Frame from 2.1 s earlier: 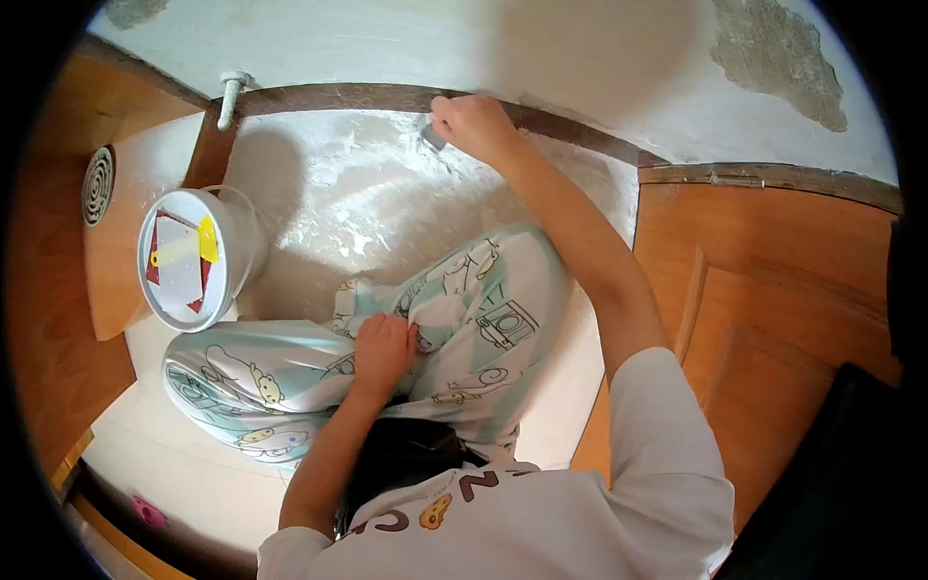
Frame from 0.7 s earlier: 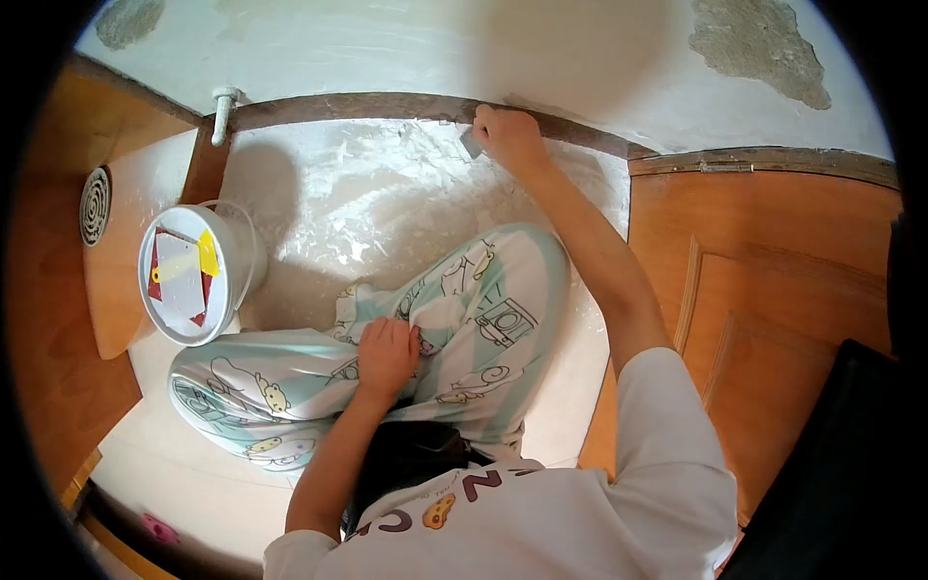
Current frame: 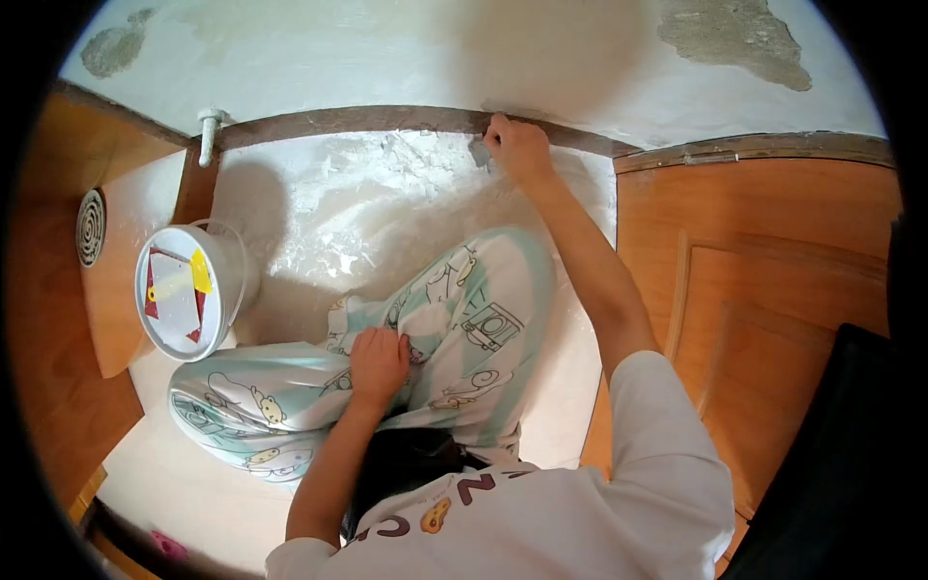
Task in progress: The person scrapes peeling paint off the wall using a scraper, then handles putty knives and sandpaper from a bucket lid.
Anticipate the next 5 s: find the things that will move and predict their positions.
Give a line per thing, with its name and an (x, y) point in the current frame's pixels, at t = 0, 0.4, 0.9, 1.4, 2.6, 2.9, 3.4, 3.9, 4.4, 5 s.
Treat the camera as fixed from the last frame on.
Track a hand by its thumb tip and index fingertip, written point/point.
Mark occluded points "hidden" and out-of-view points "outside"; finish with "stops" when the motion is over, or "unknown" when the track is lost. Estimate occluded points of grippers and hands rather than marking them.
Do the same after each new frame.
blue-handled metal scraper: (484, 146) (503, 153) (581, 201) (587, 162) (633, 258) (652, 241) (679, 199) hidden outside outside
right hand: (490, 133)/(498, 133) (507, 140)/(516, 141) (592, 202)/(595, 202) (615, 179)/(619, 172) (663, 261)/(664, 253) (677, 248)/(680, 241) (696, 207)/(700, 209) unknown

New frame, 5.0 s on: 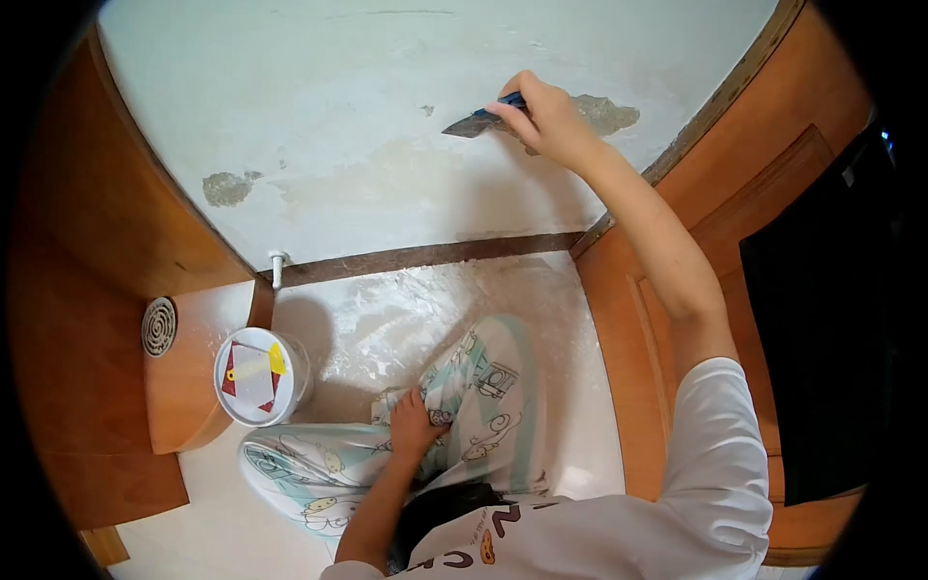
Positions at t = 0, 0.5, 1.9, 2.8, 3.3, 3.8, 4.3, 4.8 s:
blue-handled metal scraper: (490, 115) (484, 127) (518, 158) (507, 173) (483, 183) (494, 170) (481, 169) (445, 170)
right hand: (485, 112)/(504, 99) (482, 124)/(501, 114) (533, 162)/(546, 154) (506, 175)/(526, 182) (483, 191)/(491, 188) (483, 174)/(510, 178) (467, 174)/(490, 177) (429, 173)/(453, 175)

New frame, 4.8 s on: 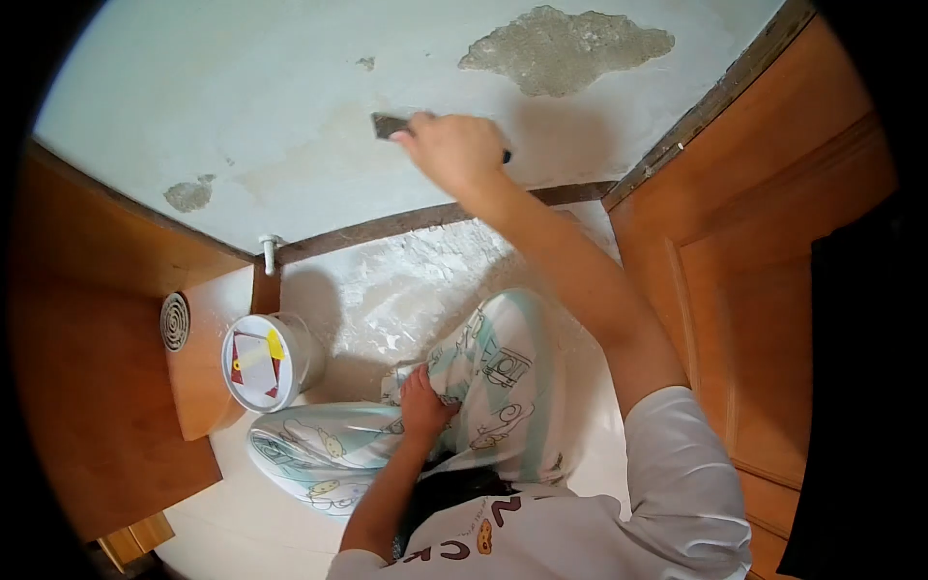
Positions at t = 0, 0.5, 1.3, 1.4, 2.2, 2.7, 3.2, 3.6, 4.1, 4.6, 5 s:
blue-handled metal scraper: (413, 129) (502, 132) (478, 204) (489, 232) (324, 162) (450, 179) (557, 272) (506, 253) (437, 290) (435, 288) (434, 314)
left hand: (456, 401)/(426, 362) (455, 402)/(423, 362) (455, 402)/(423, 364) (454, 402)/(422, 364) (453, 404)/(421, 372) (453, 402)/(421, 369) (455, 403)/(422, 367) (454, 402)/(424, 369) (453, 406)/(421, 372) (447, 409)/(417, 373) (445, 346)/(446, 335)
right hand: (393, 136)/(426, 133) (484, 137)/(515, 135) (468, 211)/(486, 204) (485, 241)/(495, 229) (356, 174)/(332, 155) (468, 196)/(458, 177) (560, 278)/(568, 271) (504, 261)/(518, 257) (438, 297)/(448, 289) (440, 296)/(444, 288) (437, 324)/(430, 323)

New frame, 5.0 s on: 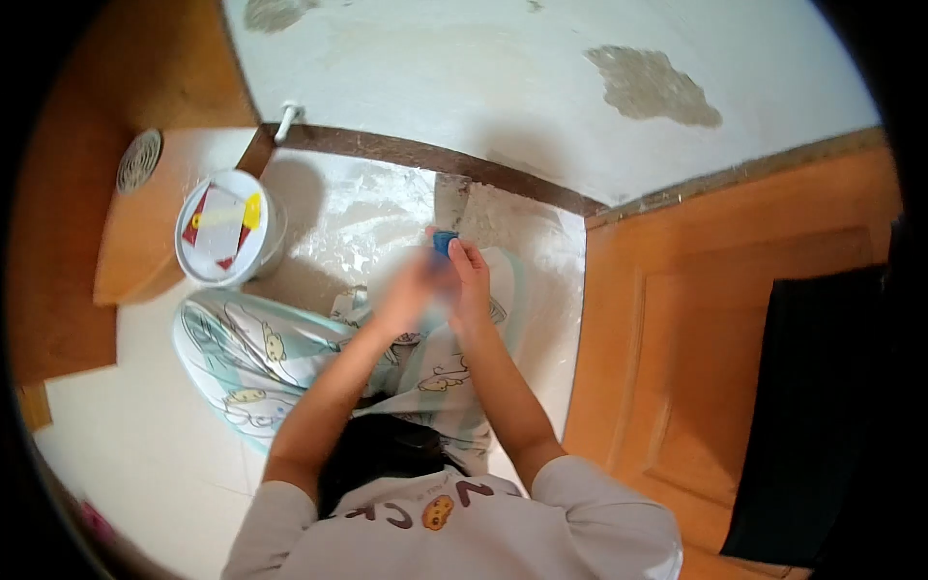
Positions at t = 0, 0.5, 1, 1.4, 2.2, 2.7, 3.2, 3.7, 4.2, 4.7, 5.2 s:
blue-handled metal scraper: (447, 236) (304, 215) outside outside outside outside (615, 144) (743, 37) (666, 19) (732, 49) (726, 40)
left hand: (440, 272)/(442, 264) (289, 236)/(291, 226) outside outside outside outside (592, 172)/(608, 161) (412, 345)/(418, 301) (411, 345)/(395, 296) stops
right hand: (453, 244)/(444, 242) (547, 259)/(545, 262) (495, 259)/(497, 253) (501, 258)/(507, 248) (485, 257)/(488, 253) (483, 262)/(485, 252) (599, 162)/(626, 134) (733, 32)/(730, 35) (653, 23)/(650, 28) (717, 34)/(710, 38) (707, 23)/(696, 28)

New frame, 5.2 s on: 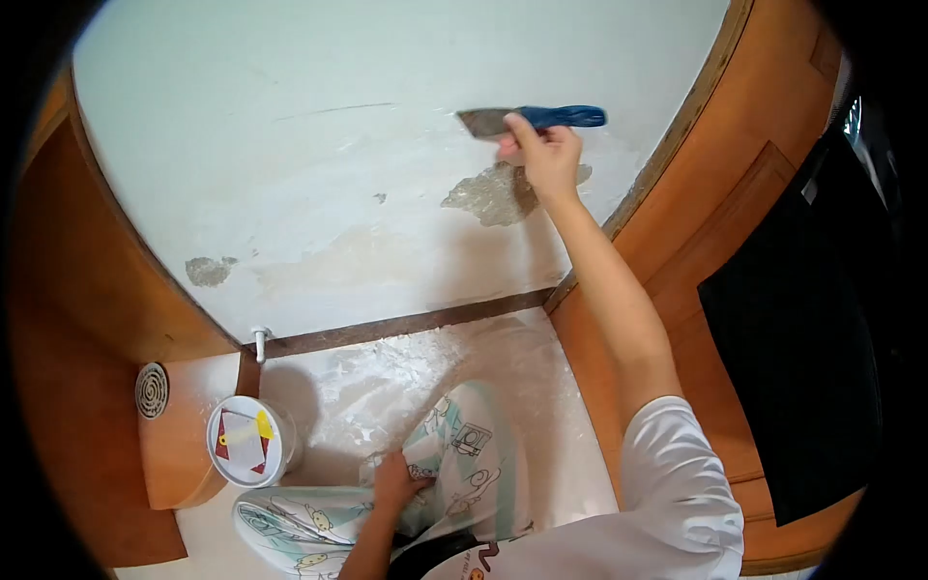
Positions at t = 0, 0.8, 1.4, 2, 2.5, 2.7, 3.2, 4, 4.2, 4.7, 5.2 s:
blue-handled metal scraper: (528, 119) (654, 153) (640, 174) (606, 183) (628, 173) (635, 171) (643, 180) (629, 185) stops
right hand: (502, 120)/(499, 128) (636, 142)/(629, 150) (619, 167)/(622, 163) (605, 171)/(608, 169) (621, 164)/(623, 171) (621, 162)/(625, 165) (638, 168)/(637, 173) (626, 173)/(622, 177) (628, 171)/(623, 175) stops

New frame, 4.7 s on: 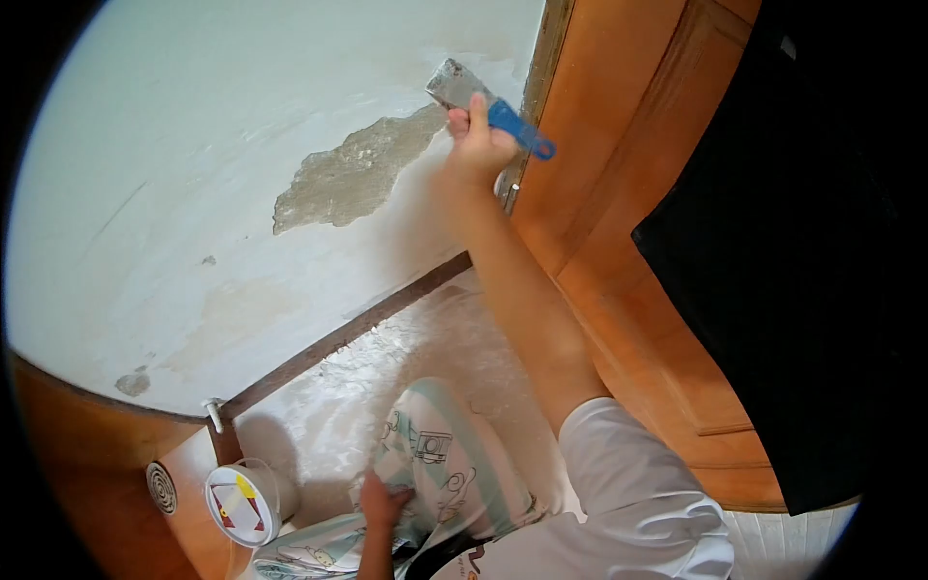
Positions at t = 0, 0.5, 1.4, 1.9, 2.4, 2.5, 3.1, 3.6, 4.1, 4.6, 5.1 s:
blue-handled metal scraper: (492, 109) (490, 103) (493, 88) (477, 123) (488, 110) (486, 110) (478, 111) (473, 107) (475, 127) (457, 136) (463, 124)
right hand: (481, 96)/(471, 101) (478, 89)/(476, 95) (474, 78)/(472, 83) (468, 109)/(467, 110) (471, 98)/(468, 106) (468, 99)/(469, 103) (470, 97)/(458, 102) (462, 93)/(451, 98) (462, 118)/(455, 121) (446, 117)/(437, 118) (446, 103)/(434, 109)

